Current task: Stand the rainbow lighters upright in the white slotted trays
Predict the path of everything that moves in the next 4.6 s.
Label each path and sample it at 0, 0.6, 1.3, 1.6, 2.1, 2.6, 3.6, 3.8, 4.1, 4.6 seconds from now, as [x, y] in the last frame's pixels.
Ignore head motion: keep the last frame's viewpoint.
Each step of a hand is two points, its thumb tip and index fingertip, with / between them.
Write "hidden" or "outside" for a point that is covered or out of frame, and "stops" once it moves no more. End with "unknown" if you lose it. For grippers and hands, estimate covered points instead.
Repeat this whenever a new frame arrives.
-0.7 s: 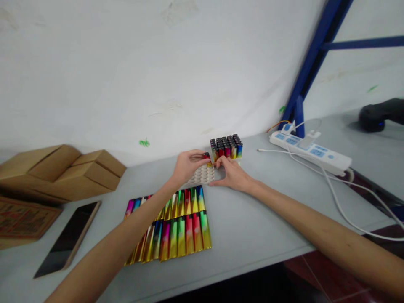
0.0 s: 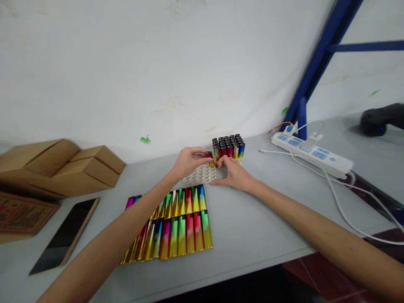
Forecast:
green and gold lighter: [207, 230] [207, 230] [211, 226] [227, 222] [202, 178] [186, 188] [184, 171] [193, 163] [206, 161] [211, 163]
left hand: [215, 160]/[211, 156] [215, 163]/[212, 157] [216, 237]/[216, 219] [229, 232]/[237, 219] [207, 184]/[208, 181] [197, 180]/[184, 197] [188, 170]/[188, 174] [195, 164]/[195, 163] [209, 163]/[206, 158] [213, 164]/[212, 161]

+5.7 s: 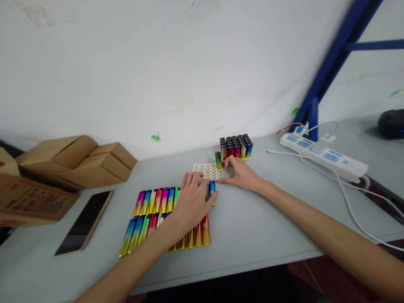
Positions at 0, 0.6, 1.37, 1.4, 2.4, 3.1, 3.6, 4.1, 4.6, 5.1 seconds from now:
blue and gold lighter: [213, 191] [217, 192] [192, 165] [188, 163] [180, 179] [212, 163] [219, 163] stops
green and gold lighter: [202, 196] [202, 196] [202, 196] [202, 196] [202, 196] [202, 196] [202, 196] [202, 196] [204, 192] [218, 192]
left hand: [216, 192]/[210, 185] [221, 190]/[213, 191] [200, 167]/[200, 163] [198, 167]/[198, 163] [191, 172]/[185, 187] [217, 163]/[214, 159] [220, 166]/[218, 160] [224, 167]/[215, 165] [206, 200]/[207, 194] [225, 192]/[215, 190]

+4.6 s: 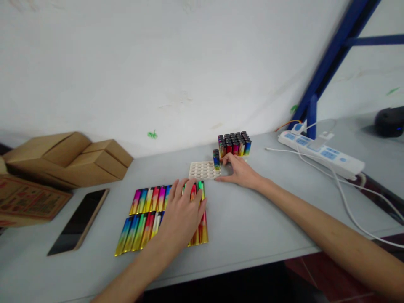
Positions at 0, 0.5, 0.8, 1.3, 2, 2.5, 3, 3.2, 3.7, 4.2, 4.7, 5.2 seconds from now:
green and gold lighter: [201, 190] [217, 190] [215, 191] [198, 172] [184, 175] [187, 177] [194, 171] [205, 166] [215, 164] stops
left hand: [204, 198]/[205, 192] [224, 190]/[213, 188] [220, 187]/[214, 195] [206, 171]/[202, 178] [190, 170]/[182, 186] [194, 171]/[184, 186] [197, 166]/[198, 170] [208, 163]/[208, 163] [218, 166]/[216, 161] [221, 167]/[213, 164] [214, 209]/[211, 187] [210, 246]/[207, 207]

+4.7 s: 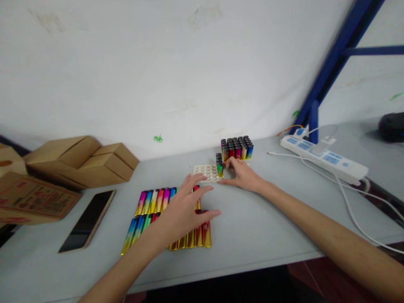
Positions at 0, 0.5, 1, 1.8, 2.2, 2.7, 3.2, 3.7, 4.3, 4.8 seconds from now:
red and gold lighter: [206, 231] [209, 226] [196, 182] [189, 181] [190, 182] [189, 182] [207, 165] [216, 171] [220, 172] [219, 173]
left hand: [217, 211]/[214, 189] [213, 248]/[210, 209] [203, 176]/[200, 165] [198, 177]/[188, 190] [199, 176]/[189, 190] [198, 177]/[189, 191] [210, 168]/[209, 165] [220, 171]/[215, 166] [222, 172]/[219, 168] [224, 173]/[219, 174]

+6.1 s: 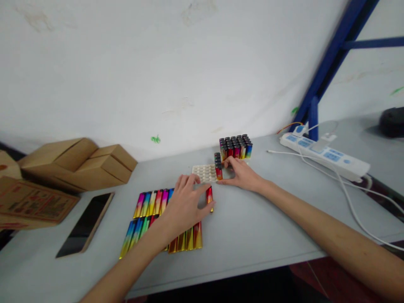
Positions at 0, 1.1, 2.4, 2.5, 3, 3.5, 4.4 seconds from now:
red and gold lighter: [210, 198] [193, 178] [190, 183] [189, 179] [202, 157] [211, 160] [211, 161]
left hand: [214, 200]/[211, 186] [203, 174]/[197, 186] [200, 177]/[192, 190] [200, 175]/[195, 183] [208, 159]/[204, 153] [214, 161]/[212, 155] [213, 166]/[211, 157]

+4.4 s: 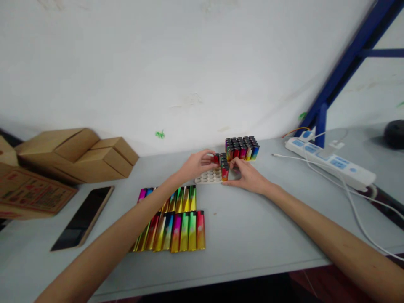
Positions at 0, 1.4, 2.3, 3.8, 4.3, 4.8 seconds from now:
green and gold lighter: [193, 198] [196, 188] [190, 179] [210, 160] [216, 161] [216, 161]
left hand: [218, 166]/[215, 156] [199, 181]/[196, 183] [201, 174]/[191, 187] [216, 162]/[213, 158] [218, 164]/[217, 159] [216, 166]/[216, 155]

